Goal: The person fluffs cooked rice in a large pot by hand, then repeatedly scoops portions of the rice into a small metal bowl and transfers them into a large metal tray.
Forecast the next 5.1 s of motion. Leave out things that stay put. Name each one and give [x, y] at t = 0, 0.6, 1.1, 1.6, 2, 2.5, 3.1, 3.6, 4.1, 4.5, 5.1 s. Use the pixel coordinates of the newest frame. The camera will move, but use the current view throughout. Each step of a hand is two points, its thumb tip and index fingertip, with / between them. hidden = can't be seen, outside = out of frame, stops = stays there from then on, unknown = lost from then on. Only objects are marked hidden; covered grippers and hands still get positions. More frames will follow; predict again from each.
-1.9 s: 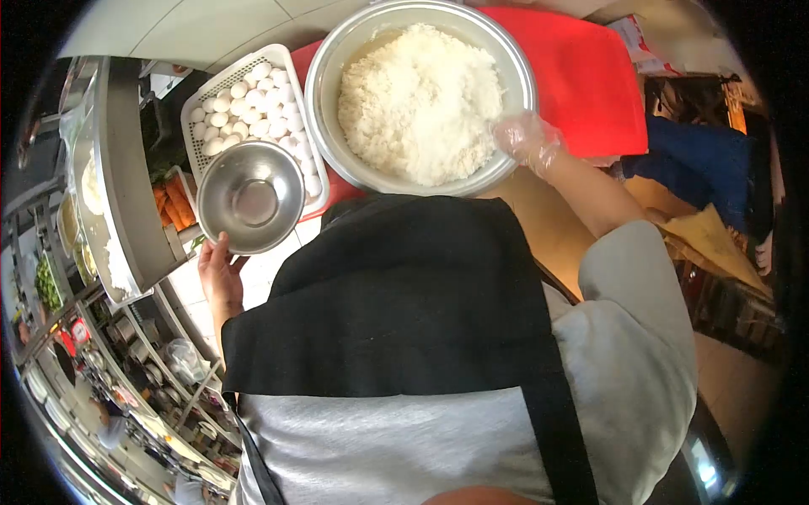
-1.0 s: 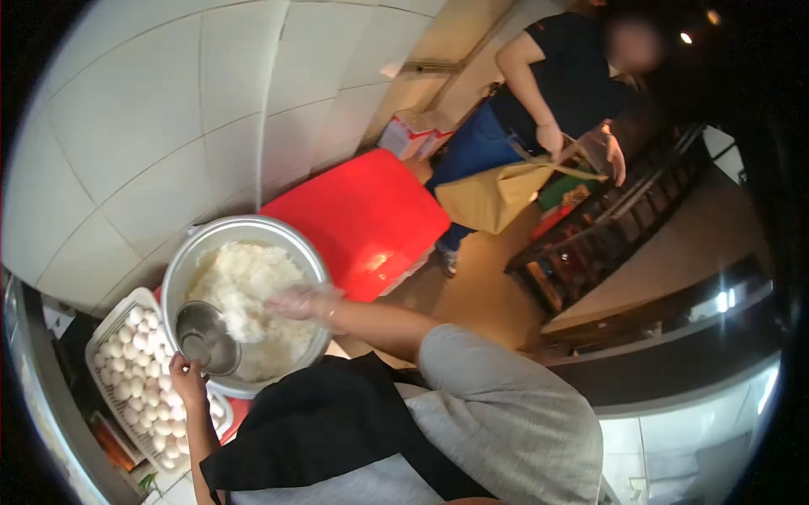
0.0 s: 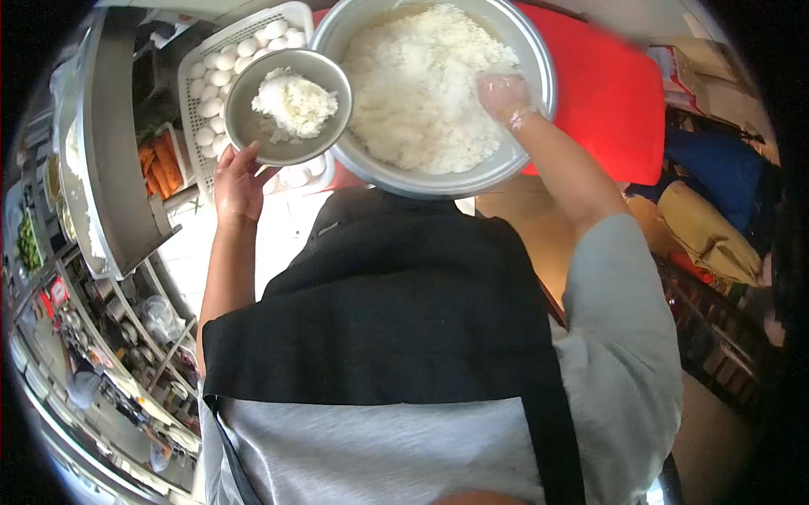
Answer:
small metal bowl: [288, 107] [281, 111] [316, 98] [373, 107] [273, 130] [251, 119] [363, 98] [151, 103] hidden hidden [61, 273]
white plastic rice paddle: hidden [412, 131] [430, 106] [427, 44] [420, 51] [411, 60] [400, 72] outside [276, 40] [276, 128] [75, 136]
left hand: [253, 146]/[254, 136] [252, 149]/[256, 139] [288, 125]/[290, 121] [340, 129]/[343, 124] [245, 172]/[246, 159] [228, 159]/[233, 150] [323, 130]/[327, 117] [135, 179]/[141, 141] unknown
right hand: [485, 87]/[488, 90] [435, 132]/[435, 130] [470, 125]/[458, 104] [478, 83]/[466, 60] [454, 66]/[458, 67] [404, 137]/[408, 135] [459, 126]/[435, 85] [490, 52]/outside [286, 134]/[308, 75] [278, 221]/[302, 171] unknown

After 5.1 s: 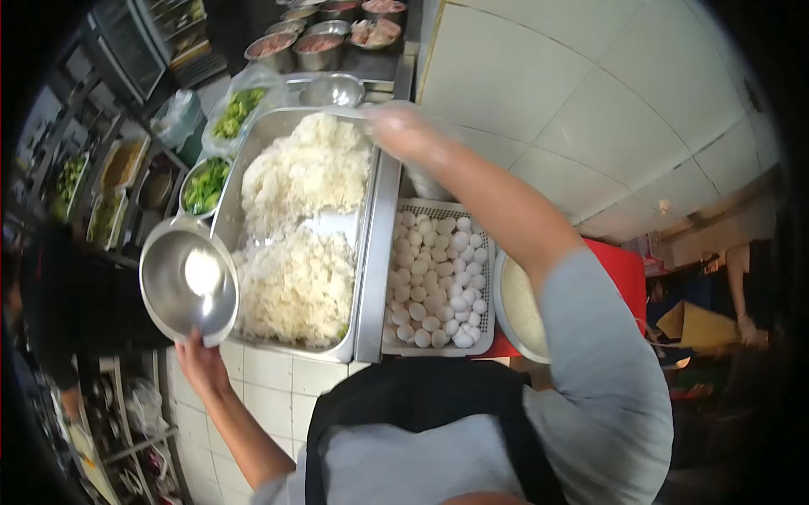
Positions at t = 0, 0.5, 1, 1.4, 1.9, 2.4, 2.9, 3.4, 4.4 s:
small metal bowl: [188, 283] [172, 285] [282, 205] [474, 255] [485, 279] [473, 282] [464, 293] [437, 321] [475, 311]
white plastic rice paddle: [460, 212] [316, 128] [688, 250] [709, 270] [707, 260] [707, 260] [598, 250] hidden hidden
left hand: [193, 330]/[182, 314] [196, 331]/[202, 318] [284, 272]/[289, 251] [474, 295]/[473, 290] [490, 307]/[486, 304] [480, 309]/[472, 306] [468, 326]/[465, 320] [441, 354]/[437, 350] [475, 336]/[469, 331]
right hand: [376, 130]/[369, 121] [350, 161]/[349, 152] [683, 263]/[678, 261] [703, 275]/[703, 273] [702, 265]/[702, 263] [702, 266]/[701, 266] [618, 252]/[616, 251] [542, 271]/[541, 270] [553, 307]/[551, 305]

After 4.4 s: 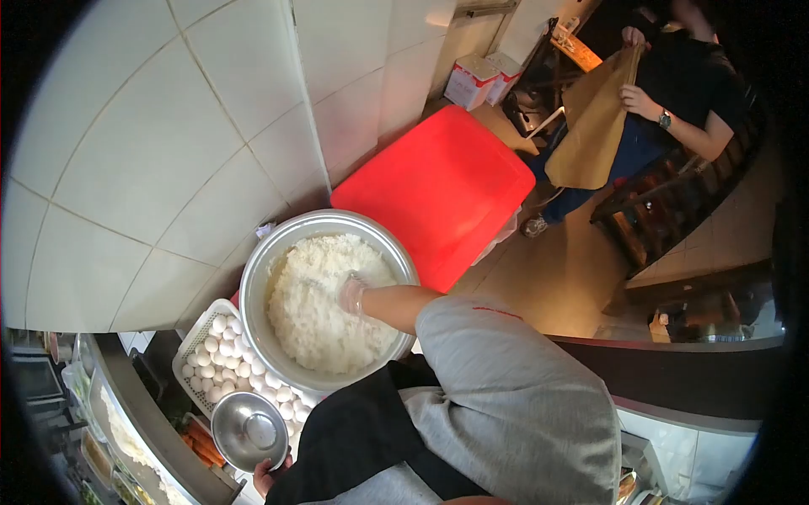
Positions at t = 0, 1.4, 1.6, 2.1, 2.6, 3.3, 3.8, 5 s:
small metal bowl: [249, 432] [272, 386] [268, 400] [262, 410] [283, 374] [282, 391] [274, 399] [269, 380]
white plastic rice paddle: hidden [298, 276] [290, 306] [294, 319] [299, 335] [329, 308] hidden [270, 329]
left hand: [261, 455]/[263, 445] [280, 415]/[258, 406] [272, 427]/[250, 421] [267, 436]/[244, 431] [280, 399]/[255, 384] [283, 420]/[256, 409] [277, 429]/[252, 420] [270, 418]/[243, 398]
right hand: [355, 305]/[353, 303] [306, 273]/[304, 265] [293, 302]/[297, 297] [333, 348]/[334, 344] [324, 343]/[308, 330] [339, 310]/[338, 304] [344, 356]/[335, 352] [309, 359]/[284, 330]

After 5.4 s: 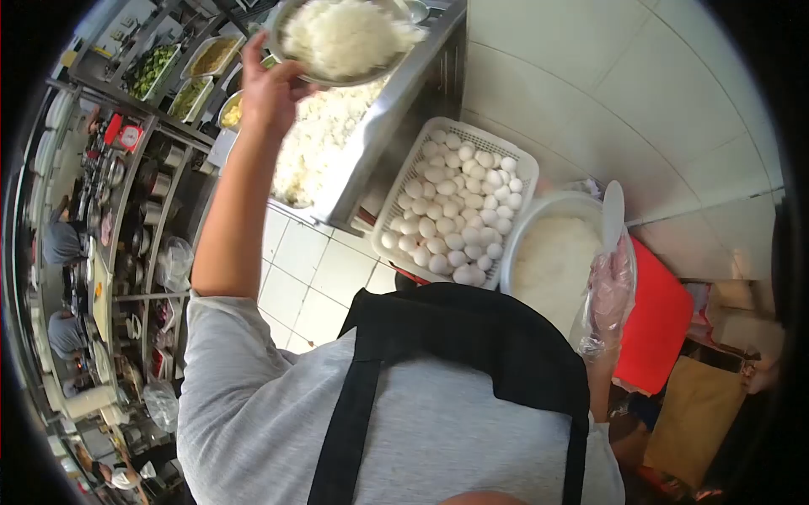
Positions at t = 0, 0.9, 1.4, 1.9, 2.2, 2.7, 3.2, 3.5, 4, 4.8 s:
small metal bowl: [339, 35] [224, 47] [173, 171] [182, 181] [214, 127] [417, 165] [436, 242] [473, 250] [517, 248] [511, 254]
white plastic rice paddle: [613, 218] [417, 100] [337, 76] [333, 76] [355, 23] [597, 258] [573, 275] [559, 284] [537, 299] [569, 229]
left hand: [306, 62]/[278, 34] [205, 81]/[187, 61] [170, 200]/[147, 200] [174, 210]/[158, 210] [185, 162]/[183, 161] [367, 189]/[369, 180] [413, 267]/[410, 262] [443, 263]/[444, 255] [498, 255]/[494, 241] [486, 264]/[485, 256]
right hand: [603, 260]/[614, 234] [344, 36]/[348, 33] [345, 63]/[358, 66] [350, 73]/[357, 73] [379, 39]/[384, 34] [620, 260]/[621, 261] [590, 294]/[589, 293] [570, 302]/[568, 297] [543, 313]/[546, 307] [579, 234]/[577, 232]

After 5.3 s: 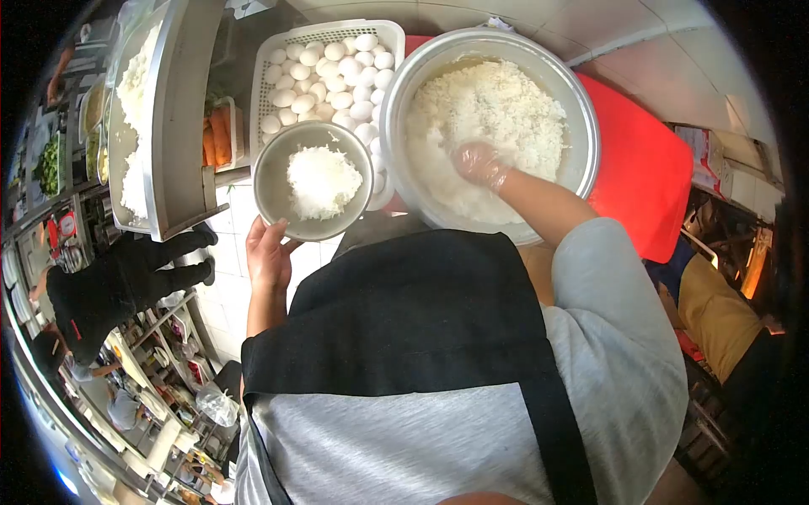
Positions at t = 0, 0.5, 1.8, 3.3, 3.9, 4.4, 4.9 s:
small metal bowl: [313, 181] [396, 148] [303, 175] [371, 178] [373, 160] [374, 156] [457, 157]
white plastic rice paddle: [480, 114] [486, 153] hidden hidden hidden [484, 175] [473, 151]
left hand: [282, 221]/[283, 208] [367, 170]/[370, 160] [273, 217]/[275, 206] [331, 210]/[333, 196] [336, 191]/[336, 177] [337, 184]/[338, 178] [411, 172]/[413, 160]
right hand: [456, 158]/[465, 162] [509, 174]/[502, 156] [446, 147]/[452, 150] [539, 192]/[543, 191] [496, 197]/[498, 196] [506, 194]/[498, 182] [507, 188]/[495, 157]

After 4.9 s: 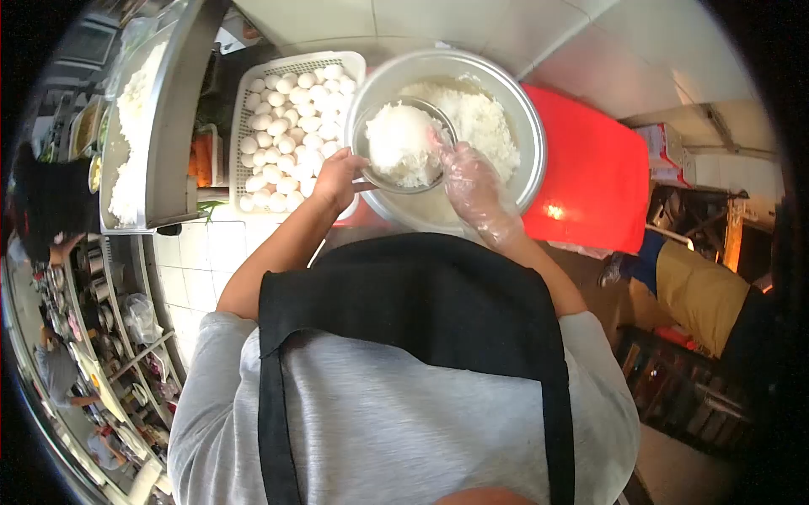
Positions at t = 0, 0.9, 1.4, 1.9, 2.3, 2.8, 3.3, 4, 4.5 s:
small metal bowl: [404, 145] [89, 89] [61, 94] [75, 228] [88, 233] [91, 248] [86, 244] [91, 252] [86, 229]
white plastic rice paddle: [415, 131] [82, 74] [108, 95] [128, 74] [120, 91] [109, 96] [125, 139] [116, 84] [132, 104]
left hand: [365, 160]/[367, 153] [86, 109]/[86, 102] unknown
right hand: [448, 160]/[434, 135] [109, 69]/[93, 65] [120, 86]/[121, 78] [134, 68]/[144, 58] [120, 89]/[129, 80] [106, 90]/[120, 80] [125, 120]/[129, 113] [119, 75]/[127, 66] [134, 86]/[141, 79]

